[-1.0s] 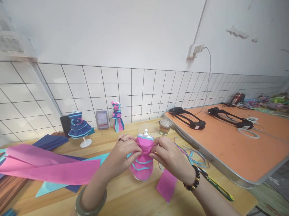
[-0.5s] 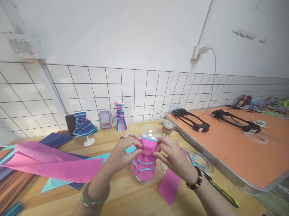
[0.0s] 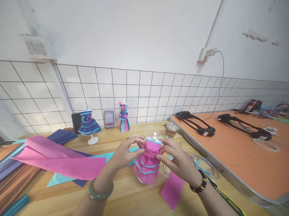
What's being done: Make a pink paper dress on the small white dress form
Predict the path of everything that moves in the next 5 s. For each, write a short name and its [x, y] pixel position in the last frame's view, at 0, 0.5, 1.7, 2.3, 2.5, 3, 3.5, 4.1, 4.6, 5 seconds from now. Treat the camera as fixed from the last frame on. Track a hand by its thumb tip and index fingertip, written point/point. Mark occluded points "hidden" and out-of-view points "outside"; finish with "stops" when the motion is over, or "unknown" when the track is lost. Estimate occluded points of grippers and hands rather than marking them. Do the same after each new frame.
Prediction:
left hand: [144, 150]/[145, 147] [143, 149]/[145, 145] [143, 149]/[144, 134] [144, 155]/[146, 136] [145, 154]/[144, 132] [149, 150]/[151, 142] [147, 149]/[149, 141] [148, 149]/[147, 133] stops
right hand: [158, 155]/[160, 157] [159, 154]/[163, 159] [155, 155]/[160, 150] [159, 160]/[160, 160] [157, 160]/[157, 160] [157, 165]/[157, 159] [156, 167]/[155, 160] [158, 165]/[156, 163] [158, 162]/[157, 165] [158, 157]/[158, 162]

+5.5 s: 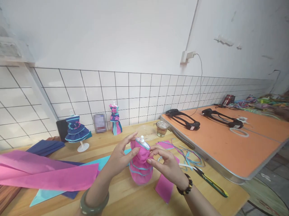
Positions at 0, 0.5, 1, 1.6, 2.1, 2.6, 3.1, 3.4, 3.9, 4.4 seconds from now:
white dress form with pink tiered paper dress: [141, 162] [142, 161] [144, 156] [142, 155] [139, 161] [138, 162] [140, 158] [141, 159] [141, 157] [140, 160]
left hand: [138, 148]/[136, 132] [138, 147]/[137, 133] [135, 145]/[136, 140] [135, 147]/[137, 140] [138, 147]/[137, 140] [139, 149]/[138, 139] [137, 153]/[138, 137] [141, 151]/[139, 135] [138, 148]/[136, 132] [142, 154]/[137, 133]
right hand: [148, 159]/[149, 161] [149, 148]/[150, 138] [152, 141]/[151, 128] [151, 131]/[151, 140] [149, 140]/[147, 147] [147, 142]/[148, 151] [147, 135]/[147, 145] [146, 136]/[146, 145] [145, 133]/[146, 144] [143, 130]/[143, 136]

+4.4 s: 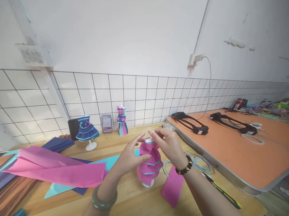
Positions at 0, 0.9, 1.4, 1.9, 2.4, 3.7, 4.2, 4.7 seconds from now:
left hand: [151, 156]/[144, 134] [146, 150]/[143, 132] [146, 150]/[143, 133] [144, 148]/[140, 131] [145, 147]/[140, 130] [145, 148]/[142, 131] stops
right hand: [151, 132]/[151, 138] [156, 152]/[154, 147] [154, 153]/[151, 146] [155, 154]/[150, 149] [152, 154]/[147, 151] [149, 148]/[147, 142] [147, 148]/[147, 143] [149, 147]/[151, 135]

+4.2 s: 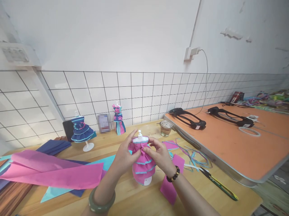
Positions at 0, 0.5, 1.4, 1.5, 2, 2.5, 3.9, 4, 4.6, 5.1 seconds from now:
white dress form with pink tiered paper dress: [143, 160] [144, 159] [148, 159] [148, 159] [148, 158] [149, 154] [146, 153] stops
left hand: [140, 149]/[138, 129] [141, 149]/[137, 128] [141, 151]/[146, 151] [141, 150]/[146, 152] [145, 152]/[148, 153] [147, 146]/[143, 138] [142, 143]/[145, 143] stops
right hand: [143, 147]/[143, 141] [145, 145]/[147, 133] [152, 143]/[150, 133] [152, 143]/[150, 133] [152, 143]/[151, 134] [154, 141]/[157, 133] [149, 145]/[153, 134] [149, 145]/[153, 135] [148, 146]/[151, 135] [151, 144]/[153, 135]

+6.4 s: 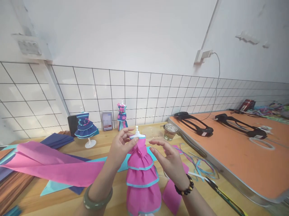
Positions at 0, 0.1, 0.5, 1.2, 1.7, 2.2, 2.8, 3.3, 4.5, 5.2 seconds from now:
white dress form with pink tiered paper dress: [141, 172] [141, 173] [141, 172] [140, 171] [138, 171] [138, 170] [138, 167] [138, 166] [136, 168] [137, 170]
left hand: [138, 137]/[134, 131] [137, 137]/[134, 130] [140, 139]/[135, 132] [140, 140]/[137, 132] [139, 140]/[136, 132] [137, 138]/[133, 131] [134, 138]/[131, 131] [135, 138]/[131, 129] [134, 141]/[127, 139] [133, 142]/[127, 139]
right hand: [152, 148]/[151, 143] [152, 152]/[150, 150] [151, 159]/[152, 157] [147, 157]/[144, 158] [142, 158]/[137, 158] [148, 155]/[144, 153] [147, 153]/[144, 149] [145, 154]/[142, 148] [132, 163]/[131, 163] [134, 160]/[134, 157]

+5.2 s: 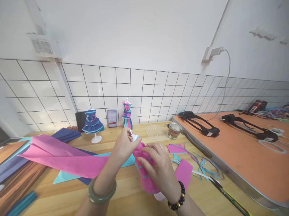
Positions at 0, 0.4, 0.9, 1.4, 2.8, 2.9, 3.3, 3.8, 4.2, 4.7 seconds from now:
white dress form with pink tiered paper dress: [144, 165] [144, 164] [144, 160] [145, 158] [150, 160] [151, 159] [151, 158] [150, 157] [150, 157] [152, 156]
left hand: [139, 138]/[133, 135] [139, 137]/[133, 134] [140, 135]/[133, 133] [142, 137]/[135, 133] [146, 141]/[150, 139] [147, 144]/[153, 140] [149, 149]/[153, 151] [150, 147]/[152, 149] [151, 146]/[152, 148] [148, 142]/[144, 128]
right hand: [140, 156]/[141, 152] [141, 156]/[138, 157] [144, 152]/[140, 154] [154, 143]/[152, 142] [156, 137]/[153, 130] [155, 138]/[152, 130] [153, 140]/[149, 131] [153, 139]/[149, 131] [153, 139]/[150, 131] [158, 135]/[156, 127]

